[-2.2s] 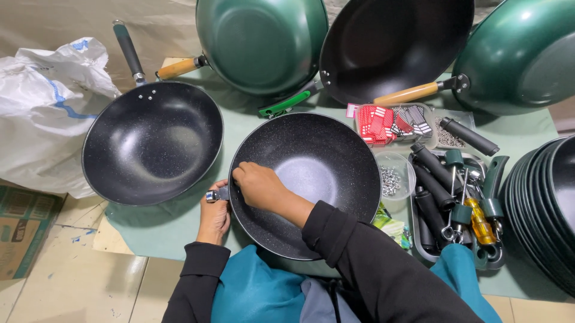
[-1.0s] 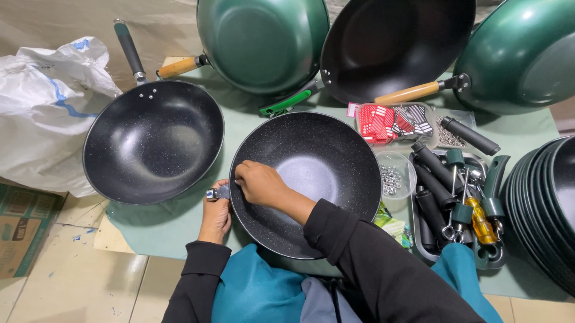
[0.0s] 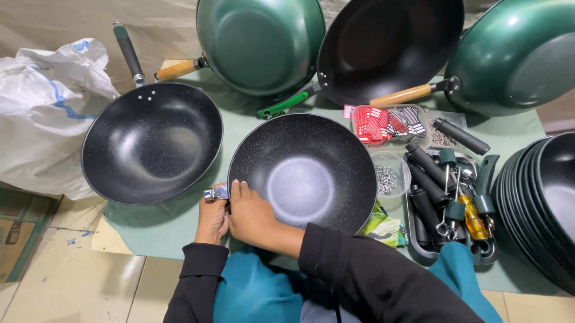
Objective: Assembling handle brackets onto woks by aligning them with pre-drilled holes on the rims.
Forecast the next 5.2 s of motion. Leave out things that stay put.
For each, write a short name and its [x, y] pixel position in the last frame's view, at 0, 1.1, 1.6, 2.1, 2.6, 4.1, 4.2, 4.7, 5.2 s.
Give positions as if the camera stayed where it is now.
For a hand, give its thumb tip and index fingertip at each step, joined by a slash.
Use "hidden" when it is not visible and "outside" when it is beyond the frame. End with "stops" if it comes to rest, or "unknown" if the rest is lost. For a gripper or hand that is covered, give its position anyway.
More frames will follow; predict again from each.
green wok with speckled black interior: [302, 184] [267, 180] [321, 185] [342, 191] [352, 197] [342, 199] stops
chrome handle bracket: [217, 193] [247, 161] [373, 151] [411, 165] [418, 180] [425, 171] stops
left hand: [235, 189]/[230, 184] [242, 149]/[234, 142] [356, 142]/[351, 140] [395, 149]/[393, 148] [409, 162]/[406, 162] [412, 161]/[403, 159] stops
right hand: [232, 218]/[238, 181] [265, 185]/[246, 143] [375, 170]/[364, 152] [419, 166]/[397, 151] [414, 173]/[395, 152] [414, 182]/[403, 166] [415, 183]/[403, 167] [413, 187]/[403, 171] [413, 187]/[404, 171]

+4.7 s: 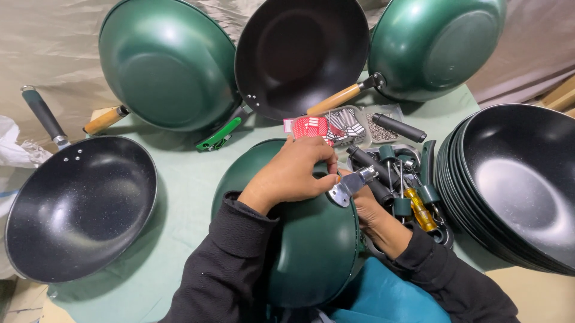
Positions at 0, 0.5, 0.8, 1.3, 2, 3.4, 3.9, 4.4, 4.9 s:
right hand: [362, 190]/[351, 175] [363, 190]/[352, 175] [361, 191]/[351, 176] [359, 193]/[349, 177] [360, 195]/[351, 180] [358, 202]/[352, 186] [360, 204]/[353, 188] [360, 206]/[355, 190] [341, 202]/[335, 182]

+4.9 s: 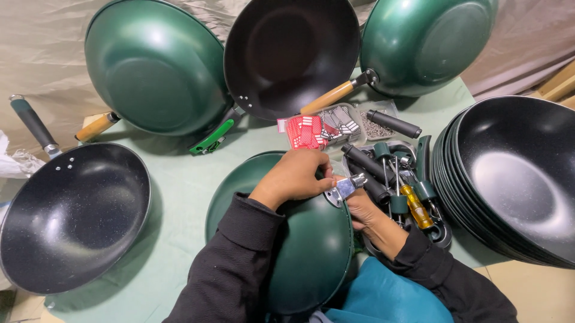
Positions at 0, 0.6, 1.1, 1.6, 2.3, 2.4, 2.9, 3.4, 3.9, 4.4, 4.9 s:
green wok with speckled black interior: [283, 232] [281, 231] [273, 223] [207, 206] [230, 202] [230, 204] [232, 204] [235, 202] [235, 200] [235, 199] [233, 196]
chrome handle bracket: [344, 188] [338, 182] [321, 167] [228, 215] [192, 291] [188, 291] [189, 284] [200, 283] [189, 278] [189, 277] [175, 266]
left hand: [331, 182]/[325, 181] [323, 173]/[321, 171] [304, 164]/[301, 163] [199, 211]/[183, 180] [188, 275]/[175, 230] [187, 274]/[173, 230] [185, 264]/[177, 233] [190, 261]/[195, 250] [185, 260]/[187, 252] [163, 269]/[181, 258] [176, 277]/[171, 249]
right hand: [336, 201]/[330, 181] [338, 210]/[324, 189] [313, 181]/[308, 177] [228, 233]/[218, 217] [205, 281]/[205, 274] [205, 277]/[198, 268] [208, 245]/[214, 230] [328, 176]/[320, 177] [319, 181]/[320, 186] [323, 176]/[322, 177] [318, 175]/[324, 181]

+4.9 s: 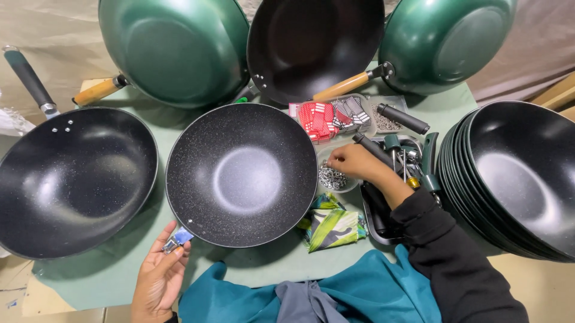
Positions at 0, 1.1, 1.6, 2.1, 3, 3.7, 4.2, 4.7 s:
green wok with speckled black interior: [242, 175] [244, 173] [244, 172] [252, 183] [254, 192] stops
chrome handle bracket: [179, 240] [174, 232] [171, 229] [160, 211] stops
left hand: [180, 251]/[175, 223] [189, 235]/[179, 217] [187, 231]/[177, 216] [173, 215]/[174, 210] [173, 224]/[170, 223] [174, 225]/[173, 221] [178, 212]/[177, 212] [185, 209]/[180, 208]
right hand: [328, 162]/[332, 168] [331, 165]/[336, 166] [265, 211]/[268, 207] [231, 254]/[230, 254] [180, 217]/[184, 218] [218, 200]/[204, 205] [193, 201]/[194, 201] [190, 204]/[189, 203]

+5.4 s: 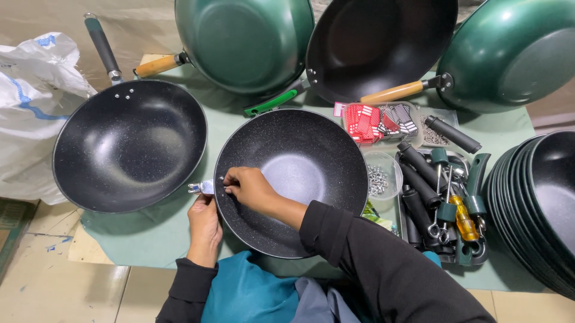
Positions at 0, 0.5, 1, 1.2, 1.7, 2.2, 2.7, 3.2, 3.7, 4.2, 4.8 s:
right hand: [226, 188]/[227, 185] [231, 186]/[228, 187] [226, 187]/[227, 186] [224, 189]/[225, 188] [229, 187]/[227, 186] [228, 186]/[229, 187] [229, 186]/[230, 187] [227, 187]/[229, 186] [229, 188]/[229, 187] [212, 208]/[228, 191] [227, 227]/[232, 188]

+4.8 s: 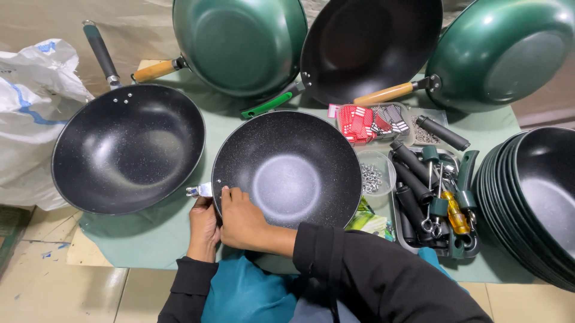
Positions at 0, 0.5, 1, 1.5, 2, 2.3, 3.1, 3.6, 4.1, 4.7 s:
green wok with speckled black interior: [287, 181] [282, 182] [270, 181] [305, 189] [351, 198] [353, 197] [322, 218] [329, 218] stops
chrome handle bracket: [200, 190] [194, 191] [186, 174] [317, 127] [392, 140] [408, 135] [379, 148] [384, 143] stops
left hand: [224, 194]/[217, 190] [220, 195]/[214, 193] [204, 183]/[197, 187] [303, 148]/[296, 139] [374, 152]/[373, 147] [388, 145]/[386, 140] [363, 152]/[360, 153] [368, 146]/[365, 147] stops
right hand: [225, 227]/[230, 189] [224, 236]/[223, 191] [230, 225]/[211, 185] [332, 198]/[311, 169] [389, 183]/[384, 190] [379, 168]/[372, 166] [379, 163]/[379, 159] [378, 165]/[380, 159] stops

